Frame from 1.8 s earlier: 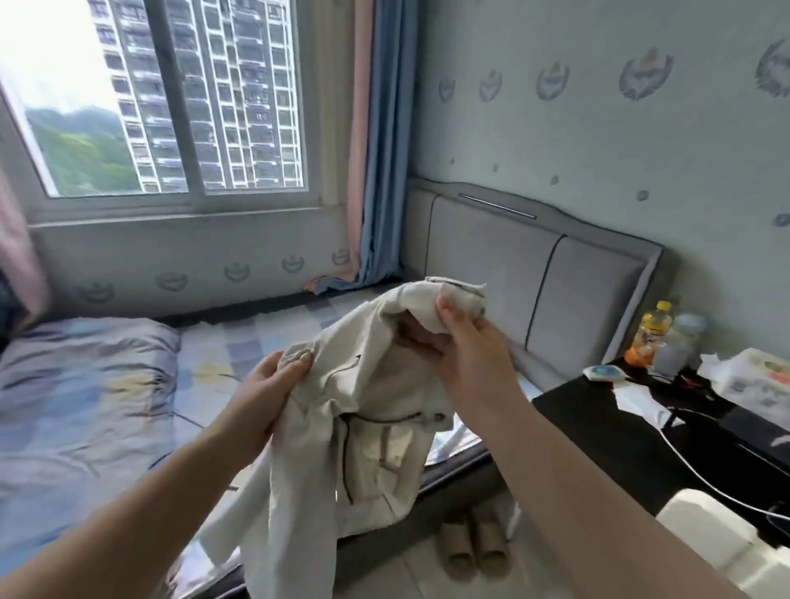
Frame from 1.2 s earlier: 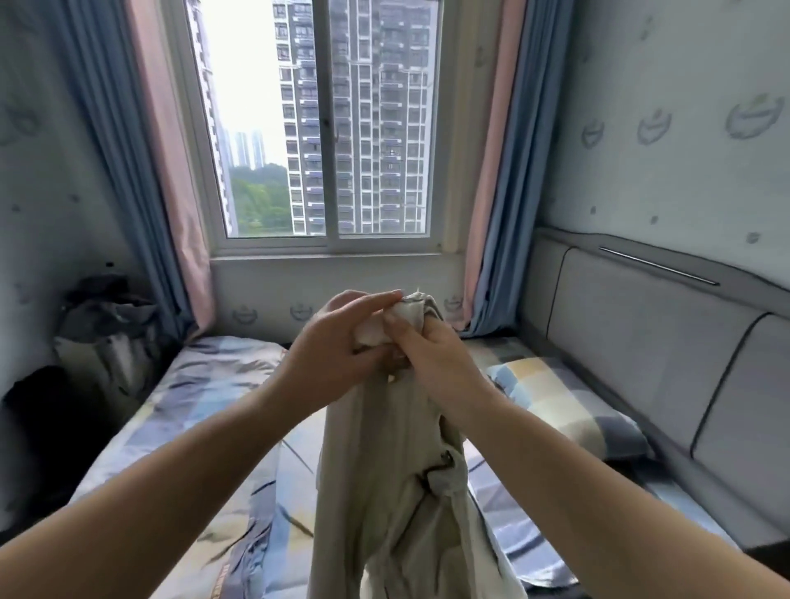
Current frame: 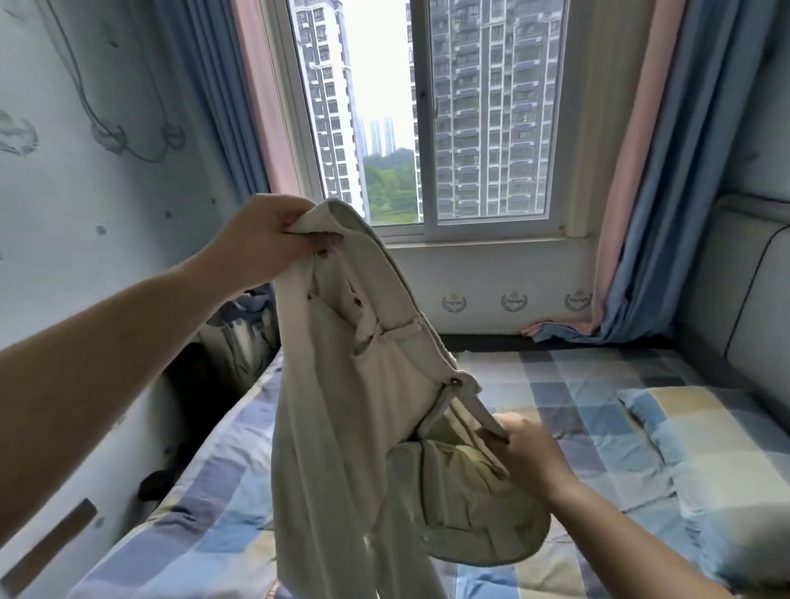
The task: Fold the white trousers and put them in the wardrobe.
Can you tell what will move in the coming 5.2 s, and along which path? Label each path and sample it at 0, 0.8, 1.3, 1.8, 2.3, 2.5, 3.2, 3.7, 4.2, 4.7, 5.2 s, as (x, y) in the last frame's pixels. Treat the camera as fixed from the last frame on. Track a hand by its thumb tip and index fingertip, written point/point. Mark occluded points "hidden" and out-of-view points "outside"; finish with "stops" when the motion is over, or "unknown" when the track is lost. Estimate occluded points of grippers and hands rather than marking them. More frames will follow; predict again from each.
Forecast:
white trousers: (377, 414) (305, 406) (299, 291) (450, 168) (406, 372) (334, 458) (235, 585) (262, 589) (255, 592) stops
left hand: (335, 240)/(337, 233) (152, 237)/(146, 244) (86, 103)/(84, 119) outside (187, 371)/(194, 371) (150, 469)/(148, 472) (57, 577)/(44, 582) (156, 528)/(152, 527) (136, 513)/(143, 509) (293, 505)/(298, 502) (440, 543)/(446, 542)
right hand: (476, 425)/(492, 445) (459, 319)/(437, 323) (508, 163)/(498, 168) outside (391, 182)/(370, 183) (324, 300)/(309, 302) (180, 471)/(190, 457) (185, 515)/(181, 515) (164, 530)/(173, 514) (324, 537)/(322, 525) (489, 579)/(500, 580)

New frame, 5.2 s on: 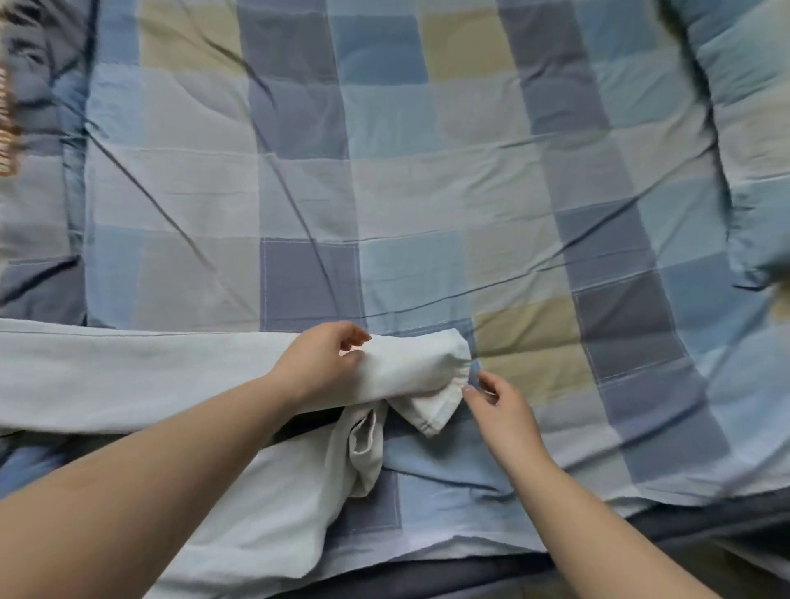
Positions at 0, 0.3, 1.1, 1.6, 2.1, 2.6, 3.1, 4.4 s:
white trousers: (210, 408) (287, 423) (298, 347) (319, 305) (232, 329) (147, 364) (119, 363) (60, 424)
left hand: (359, 349)/(369, 340) (442, 332)/(438, 317) (449, 227)/(442, 226) (464, 174)/(469, 162) (400, 365)/(387, 347) (378, 397)/(374, 396) (411, 322)/(429, 310) (333, 482)/(346, 459)
right hand: (461, 387)/(473, 371) (457, 365)/(459, 365) (444, 353)/(445, 347) (486, 299)/(482, 301) (402, 428)/(414, 391) (377, 438)/(383, 415) (492, 517)/(484, 499) (487, 497)/(490, 463)

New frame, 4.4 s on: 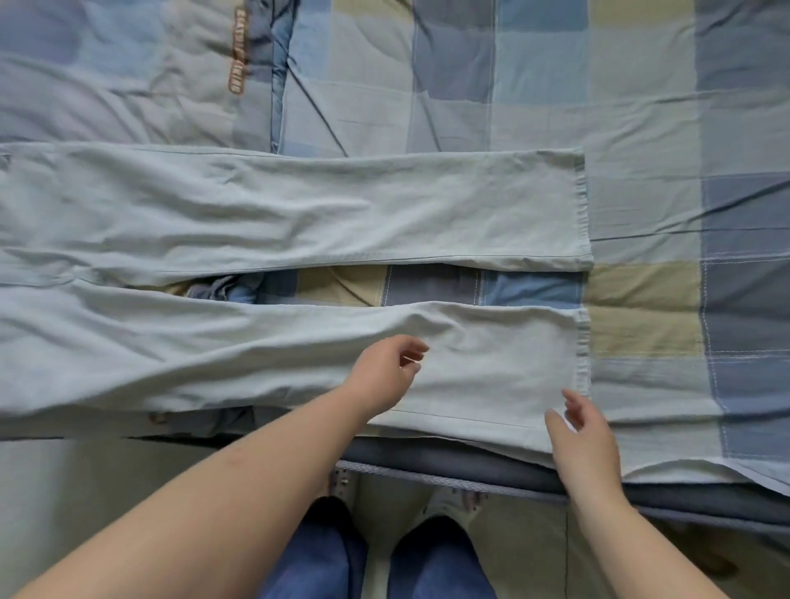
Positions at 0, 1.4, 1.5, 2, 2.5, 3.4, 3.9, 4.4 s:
white trousers: (235, 266) (70, 295) (61, 292) (42, 308) (14, 316) (90, 208) (152, 208) (82, 193)
left hand: (414, 362)/(426, 349) outside outside outside outside outside outside (10, 179)/(5, 171)
right hand: (550, 409)/(558, 385) (49, 397)/(58, 392) (41, 396)/(49, 392) (15, 428)/(27, 432) (51, 431)/(39, 439) (133, 117)/(128, 136) (167, 147)/(161, 145) (148, 183)/(121, 180)

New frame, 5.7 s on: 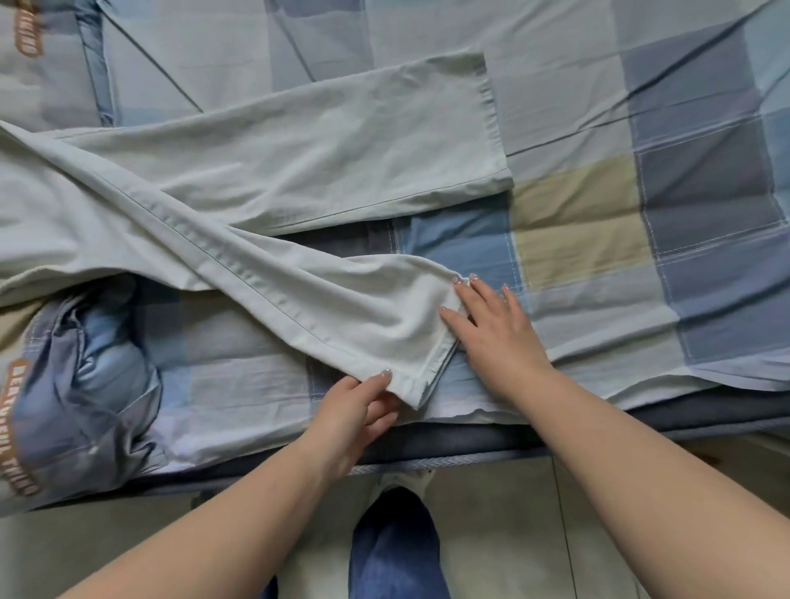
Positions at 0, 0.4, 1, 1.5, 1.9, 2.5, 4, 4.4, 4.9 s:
white trousers: (197, 210) (202, 191) (366, 152) (282, 141) (376, 246) (399, 236) (219, 226) (219, 226) (179, 222)
left hand: (388, 373)/(391, 372) (371, 195)/(372, 195) outside (424, 149)/(433, 130) (469, 153)/(464, 131) (508, 98)/(524, 85) (99, 199)/(108, 186) outside outside
right hand: (471, 334)/(445, 302) (468, 272)/(469, 267) (513, 123)/(519, 109) (491, 167)/(500, 169) (505, 269)/(503, 252) (597, 266)/(596, 253) (246, 191)/(247, 164) outside outside

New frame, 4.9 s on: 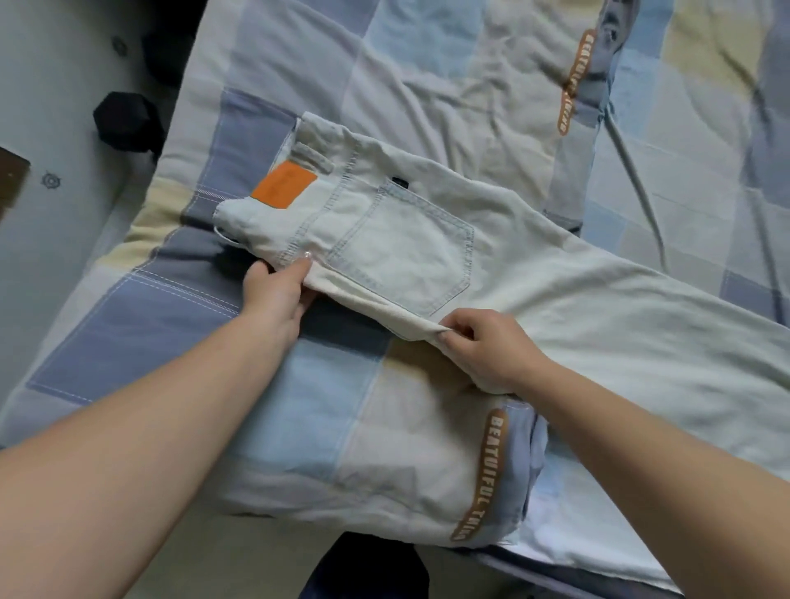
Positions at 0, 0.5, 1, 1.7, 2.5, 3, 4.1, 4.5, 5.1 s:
white trousers: (531, 290) (518, 300) (486, 295) (576, 290) (735, 389) (747, 402) outside outside (735, 418)
left hand: (309, 259)/(295, 250) (303, 244)/(294, 245) (284, 227)/(289, 214) (683, 366)/(708, 333) outside outside (738, 525)/(751, 544) (656, 433)/(659, 443) (620, 410)/(632, 428)
right hand: (439, 333)/(434, 339) (468, 235)/(503, 188) (425, 221)/(457, 190) outside/(672, 147) outside outside (778, 510)/(767, 503) (743, 371)/(728, 351) (681, 277)/(673, 276)

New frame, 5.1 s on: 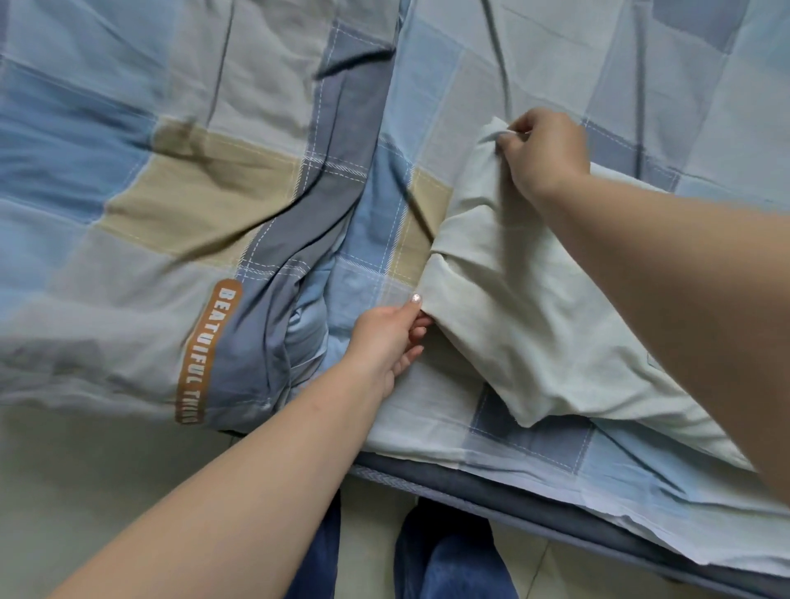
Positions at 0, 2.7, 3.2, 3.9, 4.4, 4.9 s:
white trousers: (562, 303) outside outside outside outside outside
left hand: (418, 293)/(425, 311) outside outside (780, 245)/(770, 231) outside/(789, 210) outside
right hand: (506, 126)/(506, 129) (747, 494)/(740, 473) outside (679, 422)/(676, 426) (719, 457)/(715, 459) outside

